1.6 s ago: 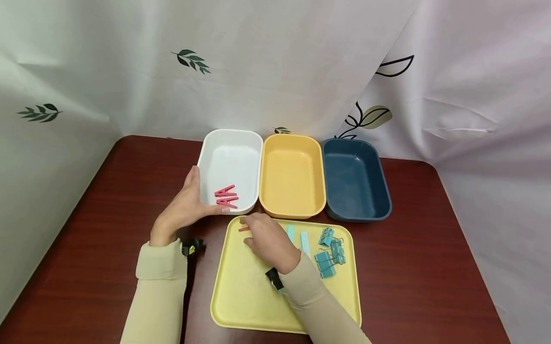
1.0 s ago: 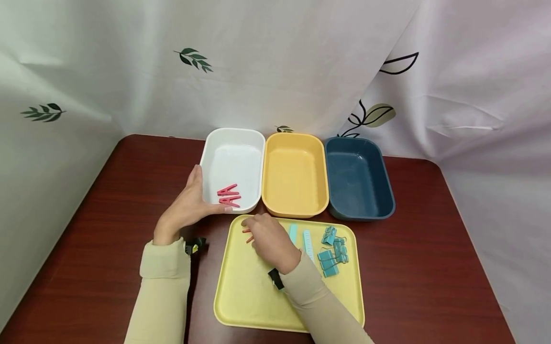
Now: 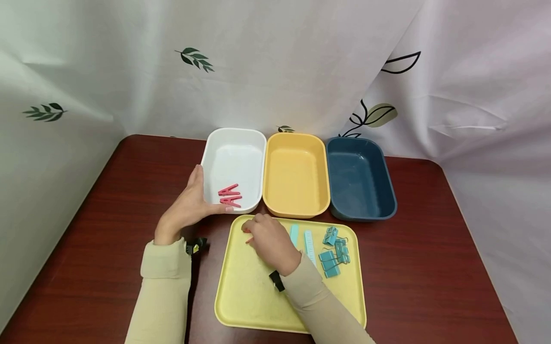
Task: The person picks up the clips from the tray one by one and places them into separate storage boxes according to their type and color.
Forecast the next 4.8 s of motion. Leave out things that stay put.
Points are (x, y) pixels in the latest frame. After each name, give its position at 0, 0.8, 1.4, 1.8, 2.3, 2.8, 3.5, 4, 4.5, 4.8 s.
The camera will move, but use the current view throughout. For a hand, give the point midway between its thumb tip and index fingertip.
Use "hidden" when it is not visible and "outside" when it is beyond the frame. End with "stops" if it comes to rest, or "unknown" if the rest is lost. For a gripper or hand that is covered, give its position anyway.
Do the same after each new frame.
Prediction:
pink clothespin: (250, 235) (248, 227) (248, 224) (249, 222) (249, 220) (249, 217) (249, 210) (248, 202) (249, 197) (247, 193)
right hand: (240, 239) (237, 230) (237, 225) (237, 225) (238, 223) (237, 221) (237, 212) (238, 204) (239, 198) (238, 194)

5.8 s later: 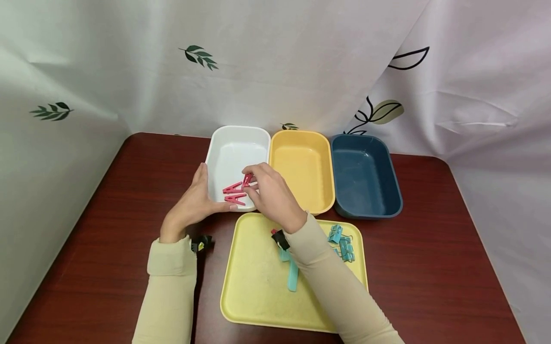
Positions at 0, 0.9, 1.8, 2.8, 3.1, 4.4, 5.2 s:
pink clothespin: (246, 181) (242, 172) (233, 162) (230, 165) (231, 168) (231, 178) (233, 178)
right hand: (238, 181) (235, 171) (227, 160) (225, 163) (226, 167) (230, 172) (229, 167)

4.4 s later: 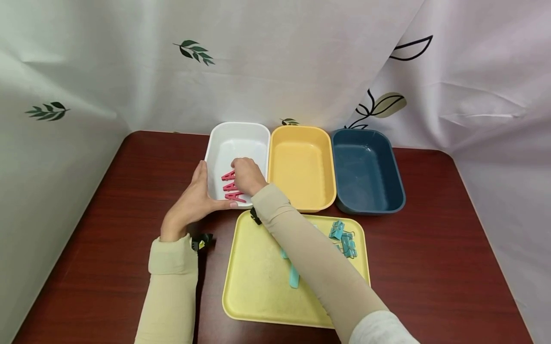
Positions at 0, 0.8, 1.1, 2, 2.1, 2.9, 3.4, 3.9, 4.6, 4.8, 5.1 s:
right hand: (229, 170) (228, 164) (228, 162) (233, 176) (235, 180) (252, 217) (262, 225) (275, 234) (278, 239) (275, 236) (271, 234)

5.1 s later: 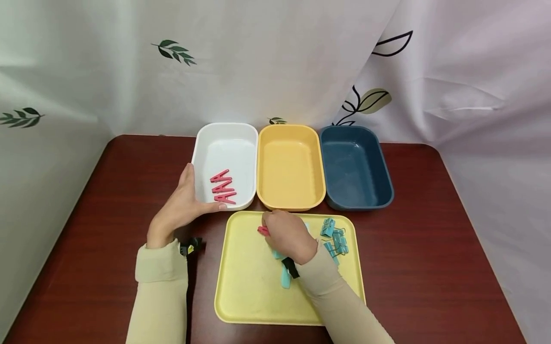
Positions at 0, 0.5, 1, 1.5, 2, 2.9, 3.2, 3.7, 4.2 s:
pink clothespin: (263, 231) (258, 230) (255, 230) (248, 225) (250, 212) (242, 190) (239, 183) (233, 174) (228, 161)
right hand: (261, 234) (251, 235) (252, 233) (243, 229) (244, 218) (235, 194) (232, 186) (226, 176) (220, 163)

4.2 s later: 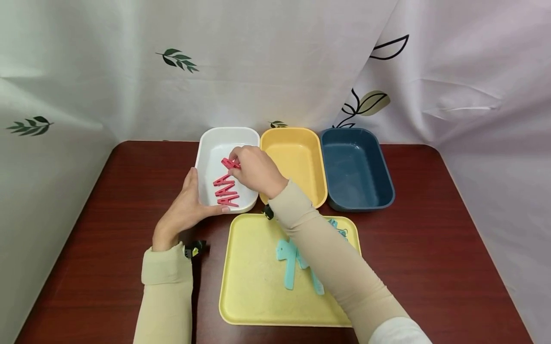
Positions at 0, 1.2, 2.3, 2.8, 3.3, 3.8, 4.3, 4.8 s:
pink clothespin: (231, 164) (217, 150) (221, 160) (221, 168) (221, 169) (228, 168) stops
right hand: (223, 166) (209, 152) (218, 162) (217, 168) (214, 166) (210, 154) (209, 151) (220, 153)

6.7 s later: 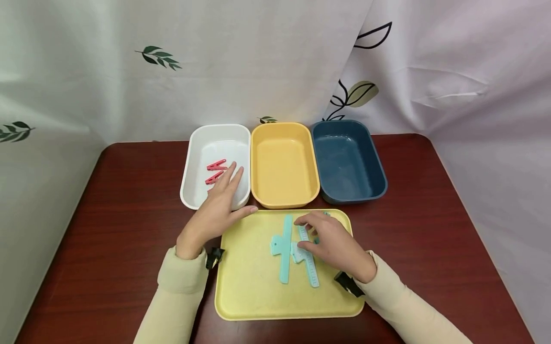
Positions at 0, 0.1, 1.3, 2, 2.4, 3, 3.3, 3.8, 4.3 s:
large pale blue bag clip: (305, 252) (305, 252) (301, 251) (301, 252) (302, 249) (300, 245) (300, 240) (300, 237) (300, 222)
right hand: (294, 239) (295, 241) (293, 255) (293, 255) (294, 252) (291, 245) (293, 242) (293, 239) (294, 222)

